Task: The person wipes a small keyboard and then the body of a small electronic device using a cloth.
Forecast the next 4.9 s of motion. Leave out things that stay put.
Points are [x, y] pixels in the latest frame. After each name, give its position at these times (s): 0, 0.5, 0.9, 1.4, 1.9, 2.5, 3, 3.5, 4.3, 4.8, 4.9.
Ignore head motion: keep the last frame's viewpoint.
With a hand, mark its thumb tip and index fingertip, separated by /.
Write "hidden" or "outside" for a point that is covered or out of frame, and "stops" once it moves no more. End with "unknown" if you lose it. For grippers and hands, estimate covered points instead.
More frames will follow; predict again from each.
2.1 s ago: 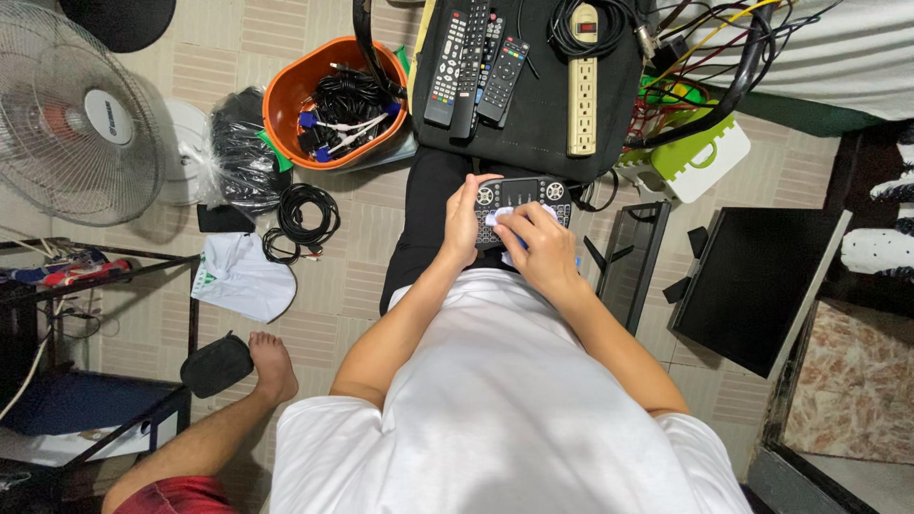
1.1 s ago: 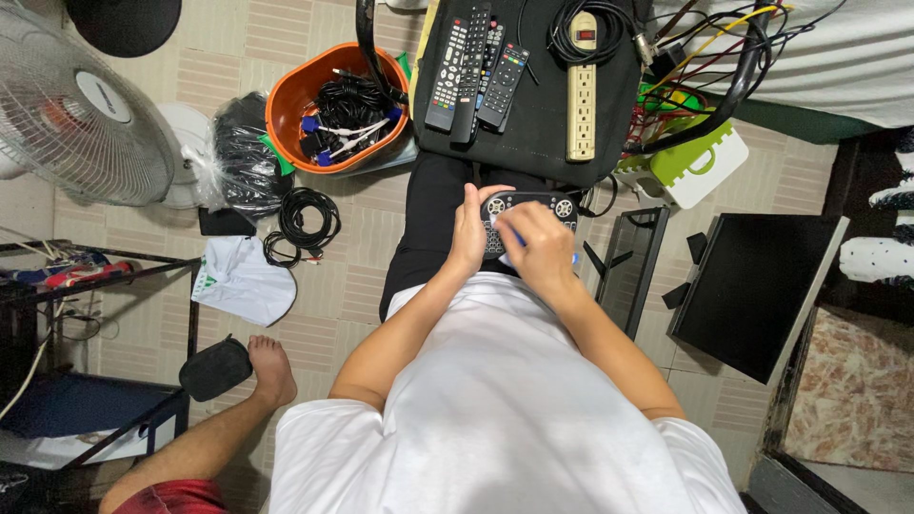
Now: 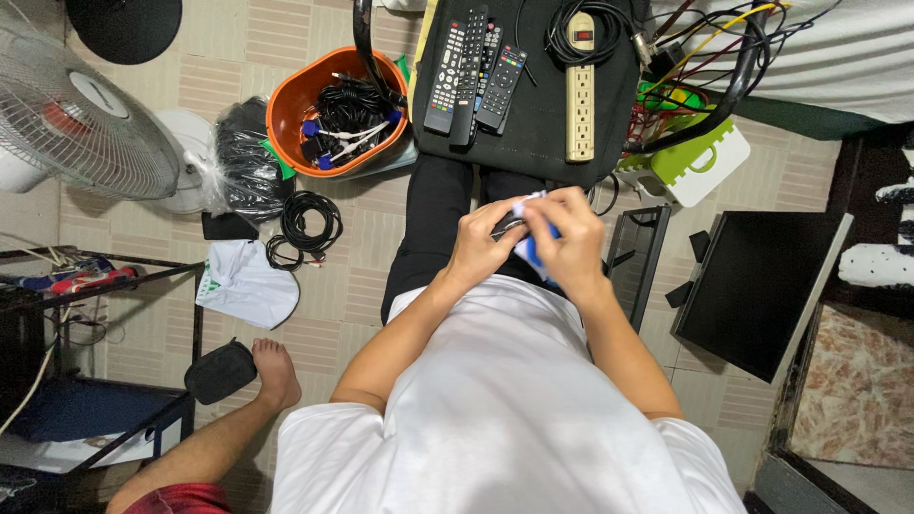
black mini keyboard: [516, 220] [525, 211] [527, 235] [535, 223] [541, 221] [525, 200] [534, 208] [516, 198] [485, 92] stops
blue and white cloth: [531, 243] [573, 250] [580, 253] [551, 264] [548, 277] [532, 254] [535, 244] [520, 247] [540, 220] [571, 143] [590, 79]
left hand: [525, 225]/[525, 197] [513, 210]/[505, 185] [533, 234]/[529, 227] [527, 206]/[534, 209] [537, 200]/[546, 206] [514, 181]/[520, 184] [531, 193]/[521, 190] [504, 184]/[496, 176] [482, 80]/[454, 66] [500, 111]/[453, 65] [500, 115]/[461, 71]
right hand: [526, 213]/[527, 205] [579, 198]/[576, 190] [568, 223]/[572, 210] [583, 210]/[554, 202] [578, 214]/[566, 210] [560, 215]/[542, 205] [564, 211]/[581, 200] [532, 214]/[524, 213] [548, 197]/[542, 196] [618, 87]/[582, 104] [623, 24]/[603, 33]

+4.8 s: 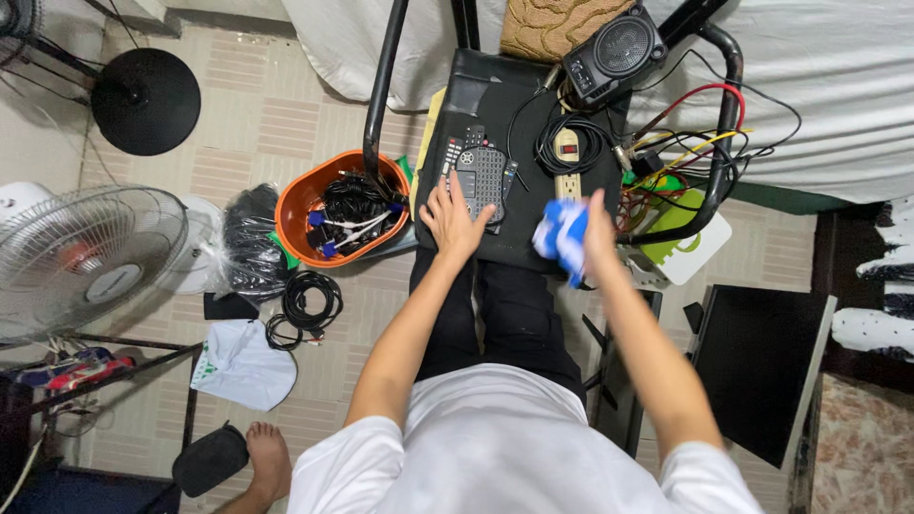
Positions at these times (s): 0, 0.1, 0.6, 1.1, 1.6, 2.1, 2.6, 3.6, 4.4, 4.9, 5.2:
blue and white cloth: [561, 236] [575, 180] [583, 91] [577, 204] [565, 352] [602, 317] [560, 332] [555, 365] [591, 332] [558, 339] [563, 326]
small black portable speaker: [614, 57] [614, 57] [610, 34] [561, 129] [523, 313] [545, 330] [530, 344] [560, 305] [541, 322] stops
left hand: [494, 208]/[450, 170] [494, 213]/[457, 176] [476, 257]/[474, 253] [489, 251]/[485, 240] [526, 329]/[508, 275] [543, 369]/[508, 288] [542, 373]/[512, 302] [525, 346]/[521, 274] [545, 346]/[515, 292] [546, 355]/[522, 298] [545, 352]/[525, 298]
right hand: [601, 188]/[569, 201] [601, 137]/[584, 142] [594, 33]/[584, 45] [577, 154]/[576, 165] [574, 313]/[567, 294] [657, 295]/[611, 277] [556, 356]/[555, 342] [590, 332]/[576, 302] [598, 341]/[599, 328] [548, 347]/[548, 338] [563, 327]/[562, 321]

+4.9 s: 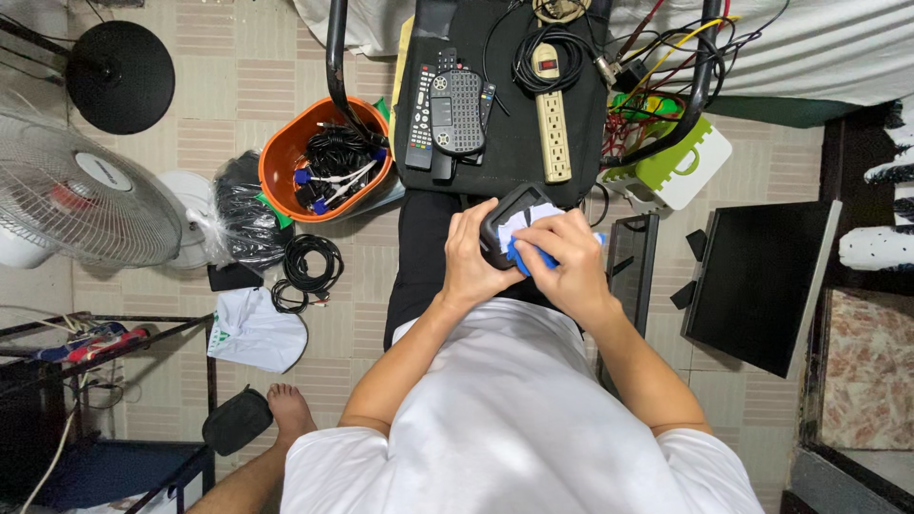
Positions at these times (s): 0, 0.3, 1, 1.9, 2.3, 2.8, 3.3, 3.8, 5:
blue and white cloth: [531, 236] [536, 223] [529, 219] [568, 222] [603, 253] [536, 252] [536, 250] [531, 237] [533, 242]
small black portable speaker: [514, 224] [515, 226] [520, 249] [528, 241] [534, 239] [532, 260] stops
left hand: [525, 261]/[493, 200] [524, 259]/[497, 200] [532, 273]/[517, 209] [521, 265]/[517, 202] [521, 266]/[517, 210] [533, 276]/[532, 219] stops
right hand: [522, 246]/[521, 236] [537, 224]/[535, 218] [523, 242]/[522, 228] [556, 212]/[550, 189] [589, 249]/[586, 229] [537, 264]/[535, 249] [532, 261]/[529, 249] [543, 253]/[542, 236] [530, 249]/[530, 233]

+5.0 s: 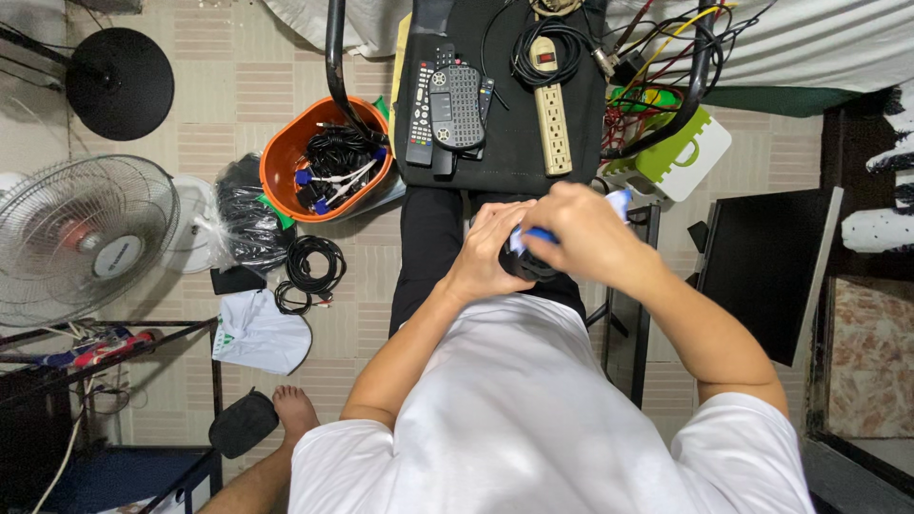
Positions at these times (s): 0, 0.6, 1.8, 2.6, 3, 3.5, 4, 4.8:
blue and white cloth: [534, 237] [643, 193] [535, 202] [523, 244] [533, 233] [536, 246] [608, 214] [550, 224]
left hand: [532, 276]/[531, 209] [528, 275]/[529, 215] [536, 267]/[512, 224] [529, 270]/[514, 204] [526, 266]/[512, 203] [528, 264]/[523, 207] [520, 275]/[528, 205] [520, 273]/[520, 203]
right hand: [531, 245]/[531, 229] [553, 236]/[552, 227] [539, 238]/[534, 226] [534, 262]/[533, 250] [546, 242]/[543, 228] [537, 248]/[537, 235] [539, 256]/[533, 252] [540, 240]/[535, 226]

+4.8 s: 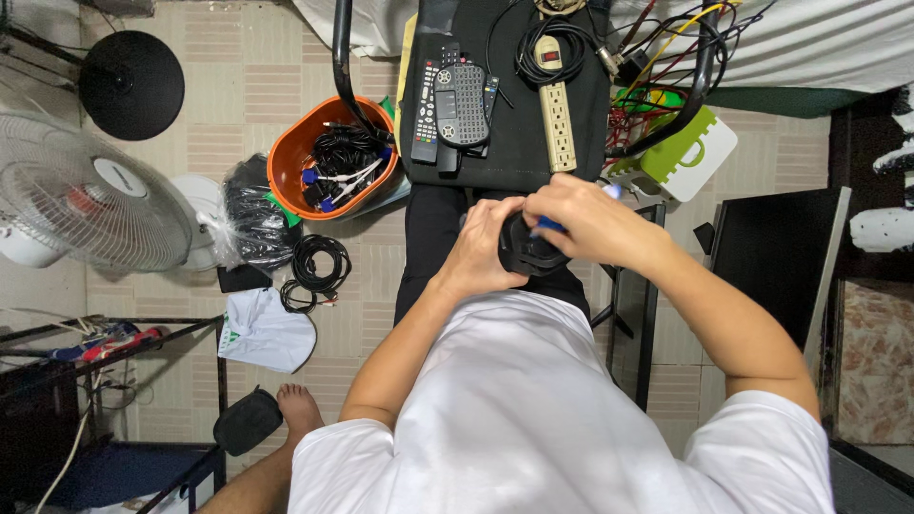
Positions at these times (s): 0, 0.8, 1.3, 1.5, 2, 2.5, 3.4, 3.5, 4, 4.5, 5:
blue and white cloth: [551, 221] [584, 228] [568, 228] [583, 224] [568, 234] [606, 237] [590, 245] [585, 239] [588, 249] [590, 252] [577, 259]
small black portable speaker: [531, 243] [515, 238] [513, 238] [518, 241] [514, 241] [512, 229] [525, 229] [523, 229] [524, 230] [521, 227] [512, 209]
left hand: [522, 271]/[521, 200] [506, 264]/[498, 192] [503, 262]/[504, 196] [504, 269]/[504, 196] [506, 261]/[504, 194] [506, 260]/[496, 188] [527, 265]/[508, 197] [528, 262]/[507, 197] [522, 260]/[506, 202] [518, 261]/[502, 198] [512, 242]/[491, 181]
right hand: [541, 238]/[536, 223] [568, 219]/[574, 203] [559, 221]/[561, 209] [571, 200]/[572, 193] [549, 241]/[558, 213] [597, 212]/[596, 199] [575, 207]/[580, 201] [571, 209]/[575, 205] [571, 232]/[574, 217] [570, 230]/[573, 217] [558, 239]/[558, 228]

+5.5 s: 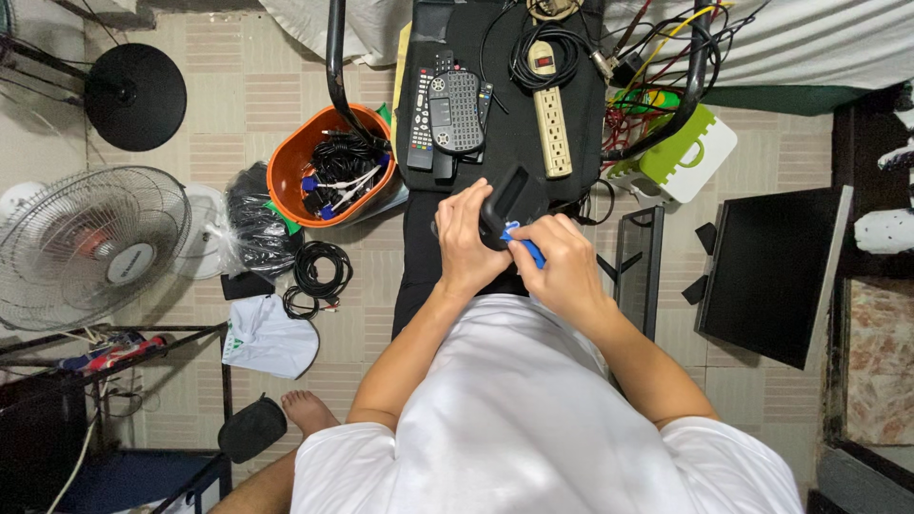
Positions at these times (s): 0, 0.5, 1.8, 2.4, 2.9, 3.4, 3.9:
blue and white cloth: [526, 246] [528, 247] [536, 238] [520, 249] [526, 254] [555, 235] [552, 240]
small black portable speaker: [511, 208] [509, 209] [506, 215] [507, 212] [510, 213] [506, 238] [510, 243]
right hand: [512, 244]/[516, 236] [515, 244]/[517, 236] [526, 232]/[527, 225] [507, 232]/[509, 222] [510, 240]/[517, 233] [551, 201]/[550, 193] [540, 223]/[540, 212]

